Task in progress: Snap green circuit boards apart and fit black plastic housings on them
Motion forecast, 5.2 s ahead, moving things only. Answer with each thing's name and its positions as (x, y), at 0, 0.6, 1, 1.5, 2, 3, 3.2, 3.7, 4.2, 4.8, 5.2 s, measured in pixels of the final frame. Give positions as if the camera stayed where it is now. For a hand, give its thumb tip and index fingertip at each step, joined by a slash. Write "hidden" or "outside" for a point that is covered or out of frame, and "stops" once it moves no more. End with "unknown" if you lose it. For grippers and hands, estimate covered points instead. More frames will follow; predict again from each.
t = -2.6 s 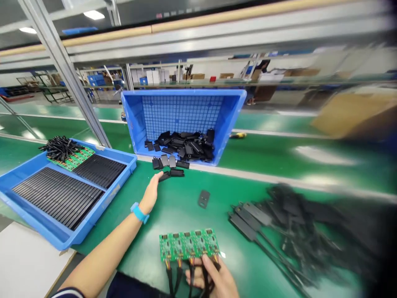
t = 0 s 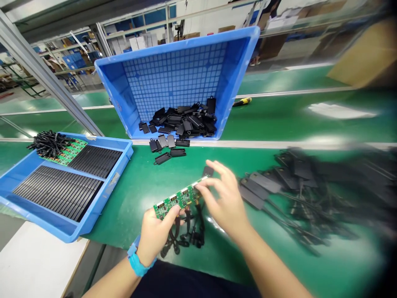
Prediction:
green circuit board with cables: (160, 210) (160, 206) (162, 207) (162, 204) (163, 204) (163, 201) (163, 200) (164, 202) (150, 187) (151, 188) (148, 183)
green circuit board with cables: (172, 203) (171, 200) (173, 200) (171, 197) (171, 197) hidden hidden hidden (159, 184) (160, 187) (155, 182)
green circuit board with cables: (184, 198) (181, 195) (183, 194) hidden hidden hidden hidden hidden (169, 182) (171, 185) (162, 179)
green circuit board with cables: (194, 192) (192, 188) (193, 188) hidden hidden hidden hidden hidden (178, 179) (181, 182) (168, 177)
green circuit board with cables: (203, 185) (201, 180) (202, 182) hidden hidden hidden hidden hidden (186, 177) (194, 180) (178, 172)
left hand: (179, 206)/(180, 211) (179, 203)/(181, 203) (180, 204)/(182, 203) (175, 201)/(178, 205) (175, 201)/(178, 204) (171, 198)/(176, 201) (172, 197)/(178, 199) (173, 196)/(178, 198) (165, 187)/(165, 189) (162, 188)/(167, 186) (157, 181)/(158, 178)
right hand: (201, 186)/(199, 189) (186, 188)/(187, 186) (190, 190)/(186, 190) (179, 196)/(178, 200) (177, 195)/(173, 196) (168, 196)/(163, 196) (167, 196)/(163, 197) (167, 198)/(167, 201) (228, 228)/(230, 230) (230, 174)/(232, 168) (175, 172)/(174, 176)

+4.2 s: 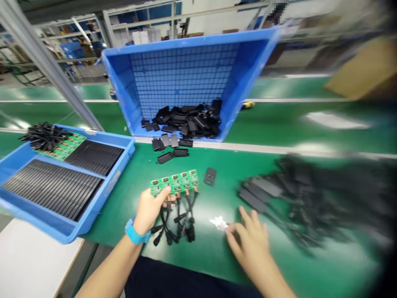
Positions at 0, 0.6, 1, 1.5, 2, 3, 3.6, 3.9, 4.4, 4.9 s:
green circuit board with cables: (155, 187) (156, 188) (152, 182) (144, 179) (127, 183) (134, 184) stops
green circuit board with cables: (166, 185) (167, 187) (160, 181) (152, 176) (133, 179) hidden (147, 177) stops
green circuit board with cables: (176, 183) (178, 186) (168, 179) (160, 174) (146, 175) (163, 177) stops
green circuit board with cables: (185, 180) (189, 184) (174, 178) (164, 172) (162, 193) (159, 255) (185, 269) (195, 274) (195, 255) (195, 228)
green circuit board with cables: (193, 178) (201, 182) (183, 173) (187, 172) stops
black plastic housing: (165, 157) (165, 157) (165, 157) (165, 157) (165, 157) (165, 157) (125, 193) (124, 214) (144, 223) (173, 219)
left hand: (173, 188)/(172, 189) (170, 189)/(173, 187) (164, 181)/(163, 178) (154, 176)/(153, 176) (133, 179)/(136, 177) (166, 161)/(160, 154) (122, 204)/(117, 195) (124, 222)/(121, 213) (134, 222)/(143, 205) (159, 215)/(173, 200)
right hand: (232, 232)/(234, 234) (239, 178)/(240, 172) (181, 173)/(179, 176) (163, 171)/(163, 170) (144, 174)/(146, 170) (203, 194)/(200, 195) outside/(184, 289) (205, 277)/(199, 261) (206, 279)/(195, 266) (208, 250)/(201, 255)

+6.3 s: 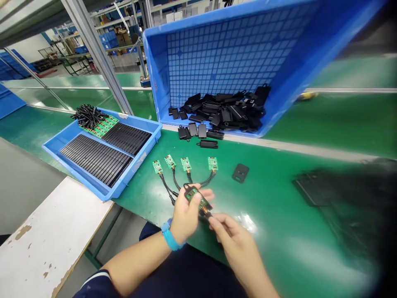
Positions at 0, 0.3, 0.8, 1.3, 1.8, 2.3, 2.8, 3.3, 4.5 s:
green circuit board with cables: (198, 201) (201, 203) (203, 205) (197, 184) (210, 191) (215, 196) hidden hidden hidden
green circuit board with cables: (213, 164) (213, 164) (213, 164) (213, 164) (213, 164) (213, 164) (213, 164) (214, 155) (195, 171)
black plastic housing: (197, 200) (200, 202) (201, 203) (197, 185) (210, 192) (214, 196) hidden hidden hidden
black plastic housing: (182, 132) (182, 132) (182, 132) (182, 132) (182, 132) (182, 132) (182, 132) (181, 149) (195, 170)
flat black plastic cover: (240, 173) (240, 173) (240, 173) (243, 176) (211, 188) (215, 194) hidden hidden hidden
left hand: (199, 192)/(199, 187) (201, 194)/(202, 189) (206, 195)/(204, 189) (196, 184)/(202, 187) (213, 198)/(213, 188) (217, 205)/(210, 181) (194, 137)/(188, 137) (184, 151)/(185, 144) (195, 165)/(196, 161)
right hand: (210, 217)/(208, 224) (212, 218)/(210, 226) (215, 212)/(214, 217) (246, 176)/(241, 172) (218, 182)/(220, 185) (220, 191)/(213, 191) (272, 180)/(278, 185) (216, 170)/(216, 175) (205, 181)/(203, 184)

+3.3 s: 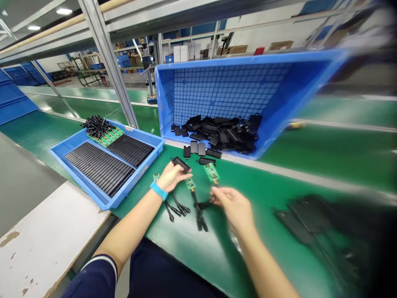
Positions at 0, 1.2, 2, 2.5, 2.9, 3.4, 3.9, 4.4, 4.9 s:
green circuit board with cables: (190, 184) (190, 184) (190, 184) (191, 197) (201, 192) (190, 198) (189, 197) (191, 199) (201, 189)
green circuit board with cables: (212, 172) (193, 185) (216, 177) (224, 175) stops
black plastic housing: (181, 164) (193, 184) (216, 177) (224, 175) stops
black plastic housing: (187, 151) (187, 151) (187, 151) (179, 149) (180, 190) (192, 201) (190, 198) (191, 199) (199, 191)
left hand: (184, 166)/(186, 160) (194, 181)/(195, 177) (192, 158)/(189, 157) (182, 155)/(178, 150) (172, 183)/(182, 184) (182, 187)/(193, 187) (192, 193)/(193, 189) (193, 195)/(194, 190) (203, 186)/(203, 182)
right hand: (213, 187)/(213, 192) (203, 197)/(200, 200) (218, 185)/(219, 192) (189, 213)/(194, 216) (205, 214)/(209, 219) (200, 217)/(201, 224) (197, 216)/(195, 220) (202, 217)/(200, 219) (209, 208)/(208, 213)

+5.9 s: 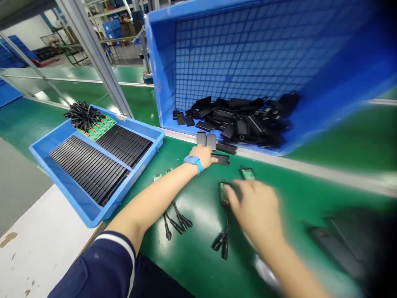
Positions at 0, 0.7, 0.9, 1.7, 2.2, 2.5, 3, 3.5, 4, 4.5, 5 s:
green circuit board with cables: (158, 178) (158, 178) (158, 178) (158, 178) (158, 178) (158, 178) (158, 178) (161, 192) (183, 202) (179, 203) (177, 202)
green circuit board with cables: (170, 171) (197, 183) (193, 196) (187, 222) (179, 241) (177, 247) (201, 197) (194, 195) stops
black plastic housing: (220, 159) (154, 185) (173, 199) (184, 225) (176, 245) (175, 250) (201, 198) (194, 195) stops
black plastic housing: (202, 139) (202, 139) (202, 139) (202, 139) (202, 139) (202, 139) (202, 139) (184, 127) (178, 199) (180, 201) (177, 199)
left hand: (220, 154)/(214, 156) (156, 189)/(158, 184) (173, 199)/(174, 186) (186, 232)/(183, 213) (180, 248)/(181, 237) (177, 255)/(179, 242) (195, 164)/(186, 158) (182, 132)/(180, 127) (163, 199)/(170, 191) (179, 205)/(181, 197) (176, 204)/(180, 197)
right hand: (225, 188)/(231, 183) (205, 210)/(206, 215) (203, 222)/(207, 226) (202, 255)/(207, 258) (192, 282)/(194, 288) (189, 279)/(191, 284) (209, 214)/(208, 220) (171, 207)/(170, 211) (191, 234)/(195, 238) (189, 234)/(193, 237) (188, 230)/(188, 225)

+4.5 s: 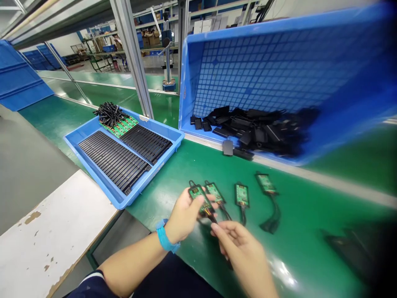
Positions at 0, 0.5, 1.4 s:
green circuit board with cables: (199, 198) (197, 196) (207, 198)
right hand: (213, 222)/(214, 228) (212, 219)/(209, 217) (222, 223)/(219, 225)

